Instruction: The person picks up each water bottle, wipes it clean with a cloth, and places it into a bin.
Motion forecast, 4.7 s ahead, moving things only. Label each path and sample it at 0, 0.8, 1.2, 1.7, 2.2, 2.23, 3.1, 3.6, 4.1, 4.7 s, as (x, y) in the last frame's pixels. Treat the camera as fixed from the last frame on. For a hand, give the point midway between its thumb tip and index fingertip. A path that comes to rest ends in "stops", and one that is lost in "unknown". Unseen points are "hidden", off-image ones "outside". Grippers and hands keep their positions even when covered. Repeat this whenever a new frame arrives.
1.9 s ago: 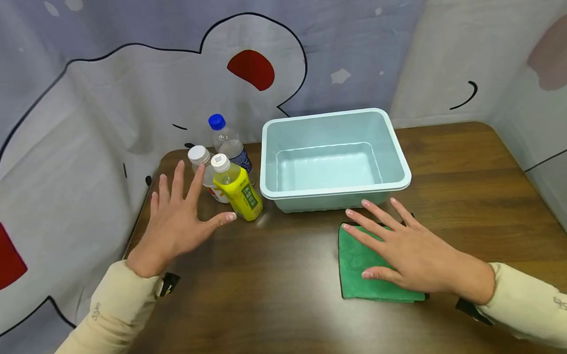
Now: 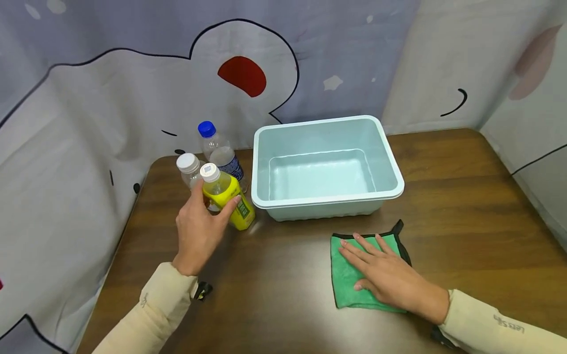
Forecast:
yellow-labeled bottle with white cap: (229, 198) (235, 212) (241, 217) (252, 225) (280, 236) (282, 236) (317, 233) (327, 235) (330, 235) (333, 236)
green cloth: (369, 270) (367, 260) (367, 257) (363, 250) (364, 241) (364, 241) (356, 237) (358, 237) (362, 247) (363, 269)
left hand: (222, 189) (230, 206) (236, 212) (248, 220) (276, 230) (278, 230) (315, 227) (323, 224) (329, 227) (331, 229)
right hand: (342, 266) (348, 256) (355, 240) (356, 231) (358, 220) (359, 220) (352, 218) (346, 219) (350, 228) (348, 246)

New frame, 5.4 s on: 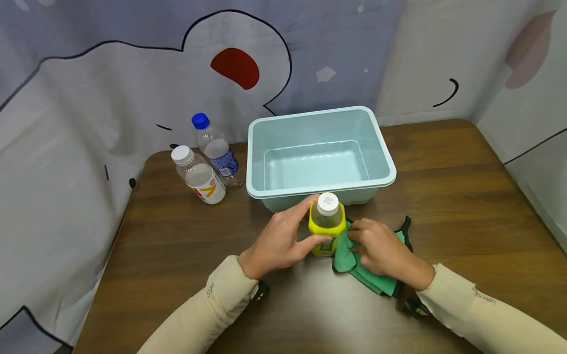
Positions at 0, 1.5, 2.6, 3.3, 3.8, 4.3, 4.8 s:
green cloth: (365, 262) (358, 231) (365, 255) (361, 228) (360, 234) (362, 260) (364, 257)
right hand: (346, 241) (344, 208) (344, 232) (343, 207) (342, 212) (348, 236) (341, 235)

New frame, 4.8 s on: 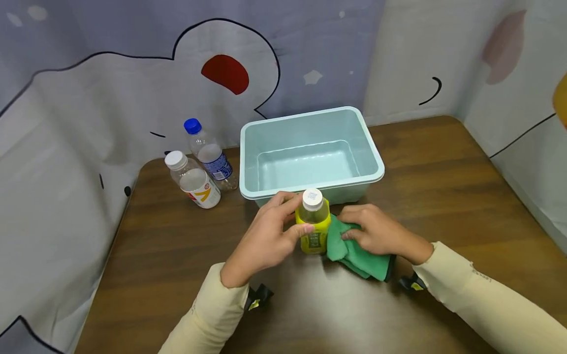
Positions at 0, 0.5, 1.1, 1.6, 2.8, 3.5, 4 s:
yellow-labeled bottle with white cap: (313, 222) (309, 225) (306, 224) (308, 224) (289, 205) (279, 190) (275, 183)
green cloth: (356, 252) (345, 221) (344, 251) (354, 257) (375, 248) stops
left hand: (309, 211) (314, 211) (311, 215) (311, 215) (289, 202) (279, 186) (274, 178)
right hand: (334, 231) (328, 204) (330, 228) (336, 238) (361, 229) stops

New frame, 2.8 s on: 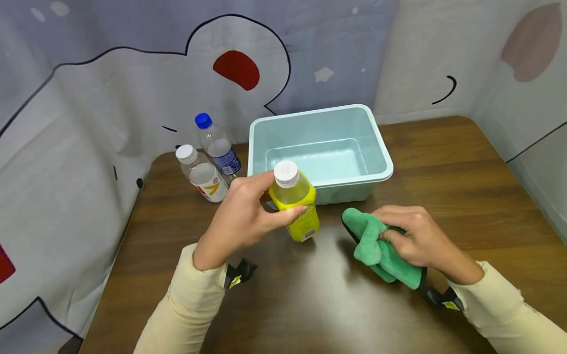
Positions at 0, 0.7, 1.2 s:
yellow-labeled bottle with white cap: (295, 202) (286, 186) (282, 179)
left hand: (295, 198) (286, 182) (282, 174)

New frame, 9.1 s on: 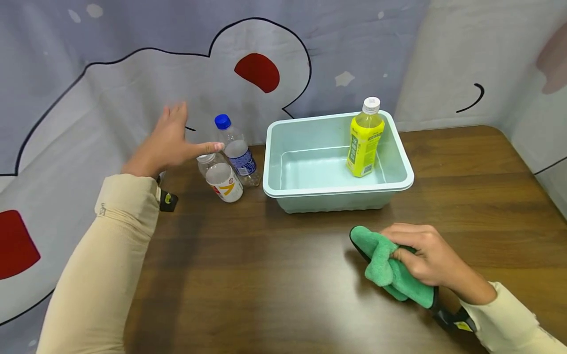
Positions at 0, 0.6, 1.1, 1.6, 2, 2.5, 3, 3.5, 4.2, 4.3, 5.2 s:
green cloth: (390, 266) (388, 267) (388, 268) (388, 268) (385, 268) (387, 266) (387, 265) (390, 262) (391, 258) (391, 257) (393, 253)
clear bottle with white cap and white label: (220, 176) (220, 176) (218, 175) (218, 175) (216, 174) (212, 179) (217, 188) (230, 200) (257, 218) (260, 220) (307, 227)
left hand: (203, 122) (202, 155) (216, 165) (215, 166) (214, 168) (210, 172) (215, 183) (227, 195) (254, 215) (259, 217) (307, 224)
right hand: (376, 246) (374, 246) (375, 247) (375, 248) (372, 247) (373, 245) (375, 244) (379, 241) (382, 237) (382, 236) (387, 230)

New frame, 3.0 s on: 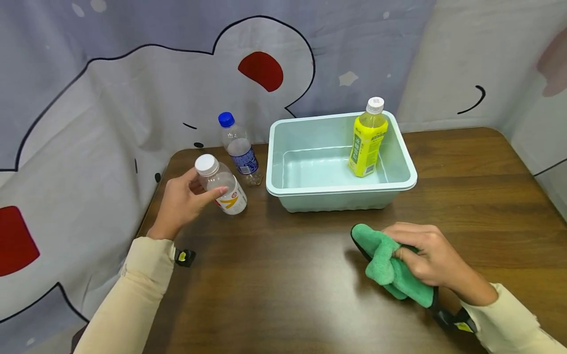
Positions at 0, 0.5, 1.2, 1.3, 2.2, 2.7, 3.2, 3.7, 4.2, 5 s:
green cloth: (391, 265) (394, 262) (394, 258) (394, 257) (397, 252) (395, 244) (383, 232) (373, 235) (372, 242) (375, 261)
clear bottle with white cap and white label: (221, 186) (233, 198) (261, 217) (264, 219) (311, 226) (332, 228) (343, 230) stops
left hand: (218, 181) (230, 194) (258, 213) (263, 216) (311, 223) (333, 224) (344, 226) stops
right hand: (378, 243) (382, 240) (386, 236) (386, 236) (391, 229) (390, 221) (380, 212) (368, 213) (373, 220) (377, 243)

